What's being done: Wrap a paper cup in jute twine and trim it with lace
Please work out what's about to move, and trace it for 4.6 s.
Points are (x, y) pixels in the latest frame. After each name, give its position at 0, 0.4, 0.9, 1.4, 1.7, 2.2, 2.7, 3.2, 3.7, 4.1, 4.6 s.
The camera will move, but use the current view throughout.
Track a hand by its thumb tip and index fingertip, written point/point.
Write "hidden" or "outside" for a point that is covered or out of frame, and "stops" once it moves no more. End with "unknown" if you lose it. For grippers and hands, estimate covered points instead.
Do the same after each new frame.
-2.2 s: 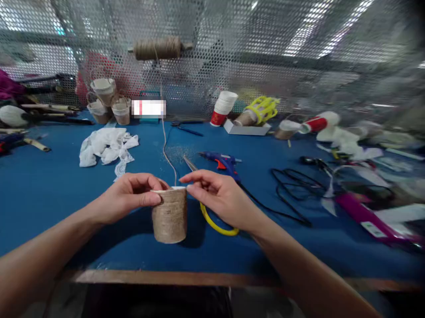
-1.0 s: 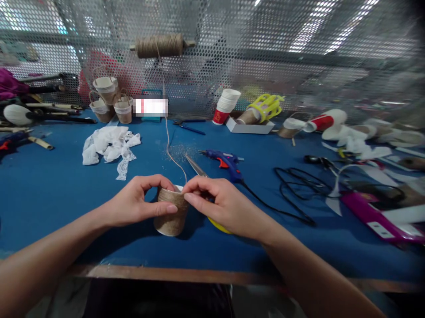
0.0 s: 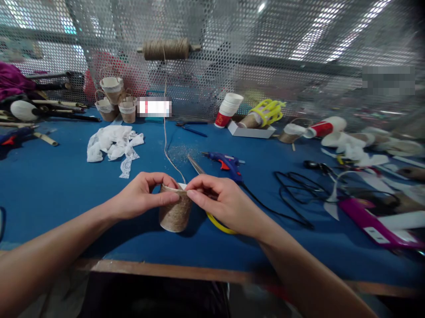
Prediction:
twine-wrapped paper cup: (175, 209) (175, 207) (173, 203) (172, 189) (173, 186) (171, 183) stops
blue hot glue gun: (228, 163) (228, 163) (228, 163) (228, 163) (228, 163) (226, 162) (232, 166) (222, 183) (222, 184) (220, 188) (223, 179)
strand of jute twine: (165, 151) (169, 151) (168, 150) (170, 149) (165, 152) (158, 147) stops
left hand: (180, 194)/(172, 197) (177, 195)/(174, 199) (175, 190)/(170, 194) (170, 180)/(166, 182) (168, 180)/(165, 182) (165, 179)/(163, 182) (167, 177)/(162, 179) stops
right hand: (189, 192)/(186, 197) (187, 196)/(184, 201) (188, 195)/(183, 188) (181, 204)/(176, 208) (196, 176)/(191, 186) (227, 163)/(228, 162) (214, 174)/(210, 175) (214, 189)/(206, 197) (211, 194)/(204, 196) (218, 205)/(206, 198) (214, 196)/(206, 193)

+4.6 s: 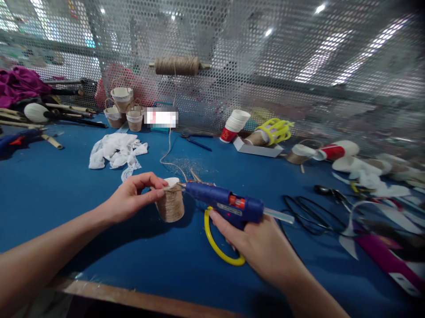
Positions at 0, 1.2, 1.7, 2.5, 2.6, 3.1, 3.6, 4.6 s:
blue hot glue gun: (227, 203) (226, 197) (225, 197) (227, 201) (226, 200) (225, 204) (225, 204) (237, 173)
right hand: (216, 220)/(207, 215) (212, 208)/(221, 224) (211, 206)/(220, 220) (213, 211)/(225, 231) (213, 208)/(225, 227) (211, 212)/(217, 225) (211, 213)/(216, 227) (221, 184)/(231, 194)

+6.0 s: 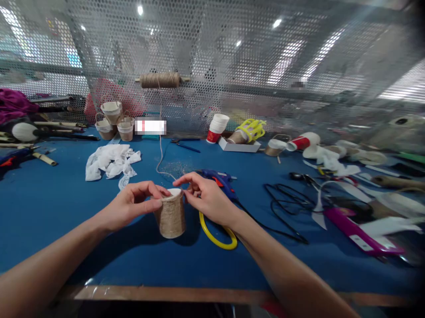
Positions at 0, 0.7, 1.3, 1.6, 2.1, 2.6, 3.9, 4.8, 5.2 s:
twine-wrapped paper cup: (171, 214) (167, 217) (167, 209) (169, 204) (168, 210) (170, 217) (171, 218) (174, 204) (175, 200)
strand of jute twine: (157, 168) (165, 168) (172, 160) (169, 159) (165, 162) (168, 167) (173, 165) stops
left hand: (161, 201)/(158, 204) (164, 202)/(161, 207) (169, 196)/(163, 201) (169, 195)/(163, 200) (167, 197)/(163, 203) (165, 198)/(161, 204) (159, 197)/(163, 194) (168, 200)/(170, 179) (153, 177)/(153, 180)
right hand: (184, 192)/(177, 186) (184, 211)/(181, 212) (191, 193)/(187, 201) (188, 197)/(190, 204) (184, 198)/(188, 206) (186, 197)/(189, 204) (186, 196)/(190, 195) (186, 195)/(187, 194) (185, 190)/(189, 191)

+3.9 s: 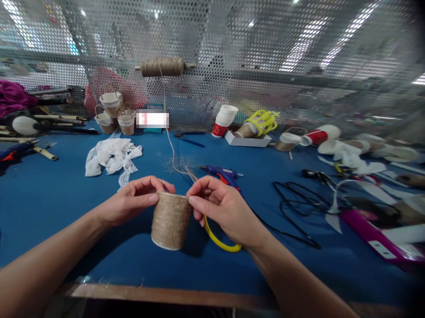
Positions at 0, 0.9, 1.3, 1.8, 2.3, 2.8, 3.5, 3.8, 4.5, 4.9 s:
twine-wrapped paper cup: (171, 221) (174, 203) (176, 200) (173, 200) (170, 208) (167, 209) (170, 209) (170, 205) (167, 195) (169, 195)
blue hot glue gun: (225, 174) (225, 174) (225, 174) (225, 174) (225, 174) (225, 174) (225, 174) (225, 174) (219, 185) (220, 198)
strand of jute twine: (173, 163) (171, 162) (175, 161) (172, 161) (166, 164) (159, 166) (159, 166) (160, 165) (161, 157) (160, 158)
left hand: (158, 198)/(163, 194) (168, 201)/(171, 176) (152, 175)/(153, 178) (160, 183)/(157, 187) (172, 203)/(173, 205) (164, 191)/(163, 195) (164, 194)/(163, 196) (163, 194)/(163, 195) (159, 182)/(158, 188) (161, 184)/(159, 189)
right hand: (187, 197)/(192, 196) (187, 195)/(189, 194) (187, 189)/(191, 190) (185, 193)/(187, 193) (178, 201)/(176, 200) (187, 192)/(184, 188) (229, 175)/(234, 182) (227, 184)/(231, 188) (202, 195)/(204, 205) (202, 207)/(202, 217)

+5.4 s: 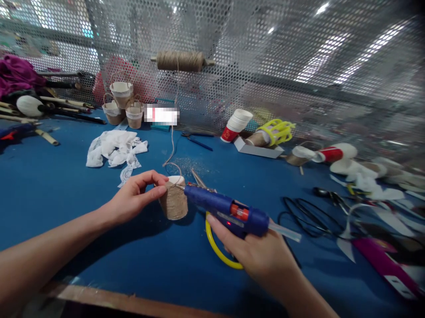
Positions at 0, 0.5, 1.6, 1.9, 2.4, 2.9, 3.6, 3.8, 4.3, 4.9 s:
blue hot glue gun: (230, 212) (232, 209) (233, 200) (234, 204) (233, 204) (228, 210) (232, 201) (232, 199) (232, 200) (226, 209)
right hand: (209, 213)/(206, 219) (212, 212)/(206, 219) (216, 210)/(215, 226) (213, 210)/(214, 224) (212, 210)/(213, 220) (207, 217)/(209, 221) (212, 209)/(217, 224) (212, 207)/(219, 225) (213, 210)/(217, 226) (207, 218)/(210, 224)

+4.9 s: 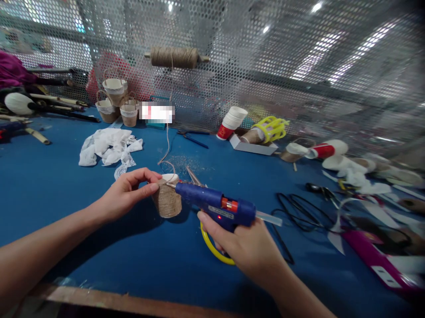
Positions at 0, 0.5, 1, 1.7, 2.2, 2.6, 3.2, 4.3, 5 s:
twine-wrapped paper cup: (167, 196) (168, 196) (168, 196) (166, 198) (167, 201) (167, 199) (169, 205) (163, 228) (163, 236)
blue hot glue gun: (218, 205) (224, 198) (222, 191) (234, 175) (229, 173) (226, 174) stops
strand of jute twine: (165, 155) (165, 155) (165, 156) (164, 157) (163, 156) (164, 157) (167, 160) (180, 161) (176, 161)
left hand: (160, 184)/(157, 188) (159, 183)/(156, 188) (158, 184)/(155, 188) (160, 187)/(156, 189) (159, 189)/(157, 193) (159, 191)/(158, 194) (160, 199)/(157, 204) (163, 198)/(159, 201) (161, 202)/(160, 206)
right hand: (200, 214)/(204, 220) (206, 206)/(209, 217) (205, 199)/(214, 217) (225, 175)/(226, 185) (228, 177)/(229, 177) (227, 171)/(228, 170) (200, 185)/(181, 189) (193, 208)/(193, 217) (189, 214)/(185, 218)

